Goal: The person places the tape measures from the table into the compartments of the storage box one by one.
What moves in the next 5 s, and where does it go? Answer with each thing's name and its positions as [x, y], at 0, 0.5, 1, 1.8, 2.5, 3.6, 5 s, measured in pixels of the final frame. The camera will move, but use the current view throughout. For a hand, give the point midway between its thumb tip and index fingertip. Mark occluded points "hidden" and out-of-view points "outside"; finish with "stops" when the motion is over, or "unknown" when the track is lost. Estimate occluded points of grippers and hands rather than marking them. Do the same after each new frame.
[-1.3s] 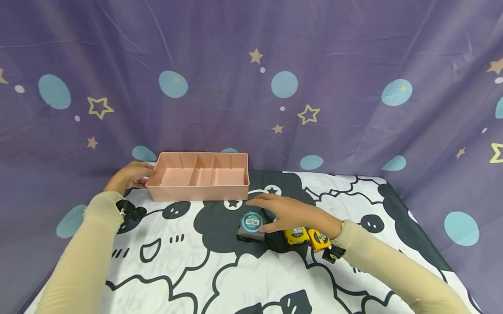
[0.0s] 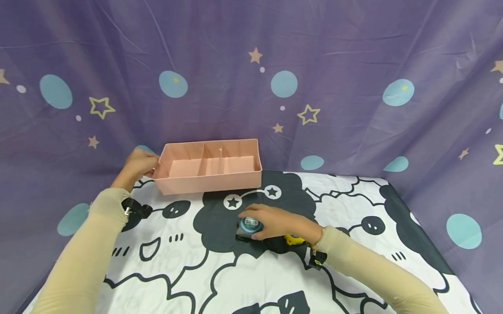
pink compartment storage box: [208, 167] [239, 171] [264, 177] [279, 180] stops
left hand: [154, 164] [185, 164] [213, 168] [231, 174] [232, 170] stops

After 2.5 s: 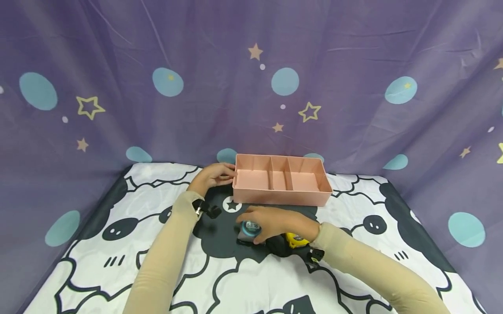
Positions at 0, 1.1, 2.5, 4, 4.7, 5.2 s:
gray and teal tape measure: [250, 231] [249, 232] [251, 232] [261, 196] [268, 172] [273, 158]
right hand: [240, 233] [241, 237] [242, 236] [250, 203] [257, 177] [262, 164]

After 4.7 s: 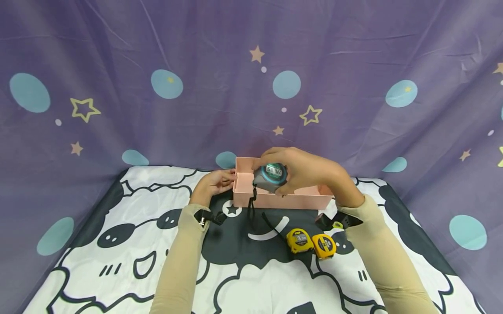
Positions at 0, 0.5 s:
gray and teal tape measure: [271, 177] [276, 163]
right hand: [260, 182] [265, 168]

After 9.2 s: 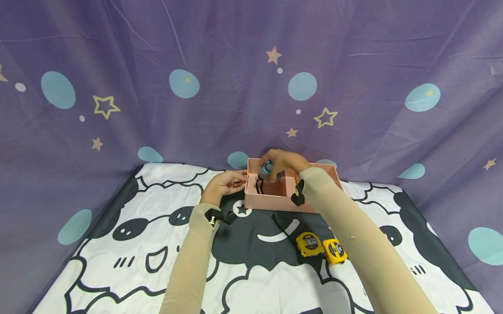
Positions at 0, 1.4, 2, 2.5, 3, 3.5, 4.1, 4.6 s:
gray and teal tape measure: [267, 171] [263, 174] [262, 177] [260, 179] [259, 180] stops
right hand: [260, 174] [255, 175] [253, 178] [252, 177] [251, 179] stops

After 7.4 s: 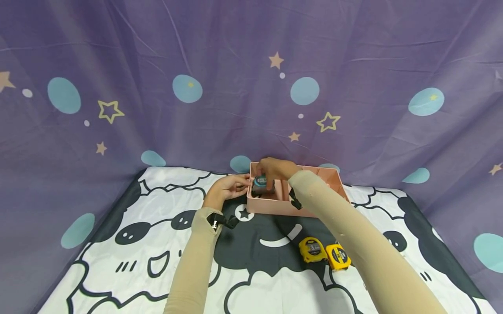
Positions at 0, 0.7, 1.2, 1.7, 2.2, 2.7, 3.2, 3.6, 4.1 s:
right hand: [256, 183] [258, 184] [261, 184] [260, 184] [260, 184] [259, 181] [257, 176] [269, 174] [283, 198]

